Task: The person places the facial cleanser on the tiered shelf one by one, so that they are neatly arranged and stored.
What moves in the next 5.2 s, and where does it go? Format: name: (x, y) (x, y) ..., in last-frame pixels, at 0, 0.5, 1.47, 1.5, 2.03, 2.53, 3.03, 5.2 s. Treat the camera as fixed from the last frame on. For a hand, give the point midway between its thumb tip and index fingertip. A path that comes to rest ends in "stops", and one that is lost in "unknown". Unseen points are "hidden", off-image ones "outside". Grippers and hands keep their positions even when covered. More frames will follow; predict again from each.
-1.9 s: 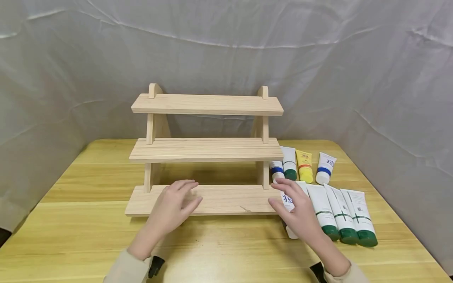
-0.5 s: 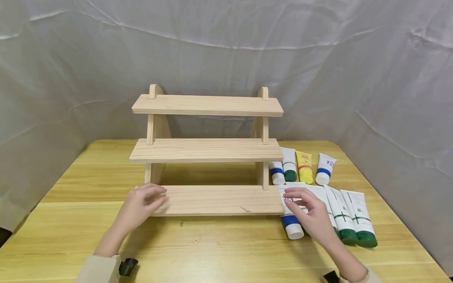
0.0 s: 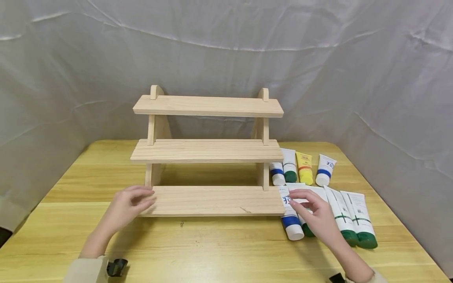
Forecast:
white cleanser tube with green cap: (361, 219) (361, 219) (361, 219) (361, 219) (361, 219) (361, 219) (361, 219) (360, 204)
left hand: (157, 197) (149, 199) (144, 200) stops
right hand: (291, 197) (301, 198) (336, 199) (337, 199) (346, 199) (354, 204) (360, 209) (357, 197)

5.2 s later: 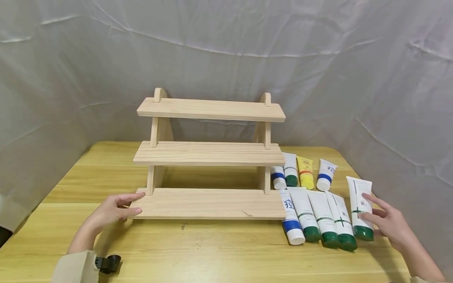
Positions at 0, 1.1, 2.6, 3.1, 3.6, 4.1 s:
white cleanser tube with green cap: (362, 208) (340, 187) (294, 163) (277, 151) (266, 131) (254, 122)
right hand: (358, 202) (343, 188) (295, 161) (278, 149) (265, 133) (252, 125)

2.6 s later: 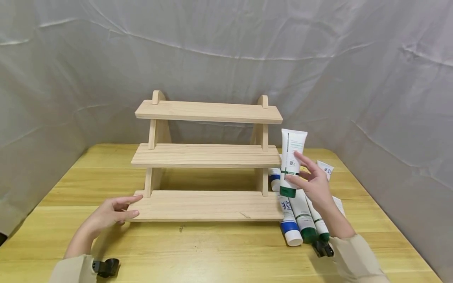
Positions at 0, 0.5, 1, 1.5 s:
white cleanser tube with green cap: (291, 163) (275, 151) (264, 132) (251, 123)
right hand: (292, 162) (276, 151) (263, 134) (250, 127)

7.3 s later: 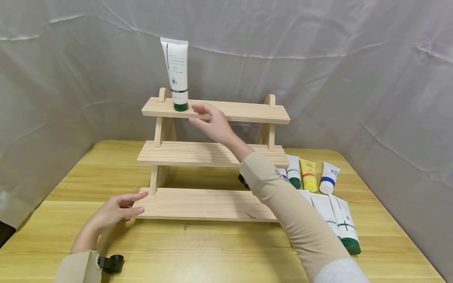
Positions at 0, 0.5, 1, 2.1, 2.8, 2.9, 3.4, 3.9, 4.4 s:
right hand: (192, 113) (209, 120) (226, 127) (270, 150) (299, 170) (304, 172) (325, 185) (341, 201) (347, 215)

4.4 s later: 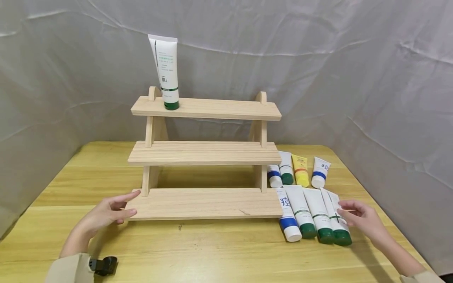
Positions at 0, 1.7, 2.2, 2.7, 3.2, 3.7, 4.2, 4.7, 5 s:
white cleanser tube with green cap: (336, 217) hidden (339, 217) (340, 216) (339, 207) (337, 197) (330, 188) (323, 182) (319, 178)

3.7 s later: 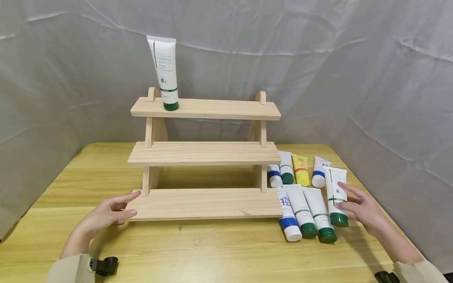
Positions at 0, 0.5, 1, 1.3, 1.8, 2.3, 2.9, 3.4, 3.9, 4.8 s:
white cleanser tube with green cap: (337, 197) (330, 187) (323, 181) (319, 177) (312, 164) (304, 150) (290, 134) (282, 124) (275, 110) (250, 85)
right hand: (335, 190) (331, 183) (323, 178) (320, 174) (312, 162) (306, 146) (293, 133) (284, 123) (275, 111) (249, 89)

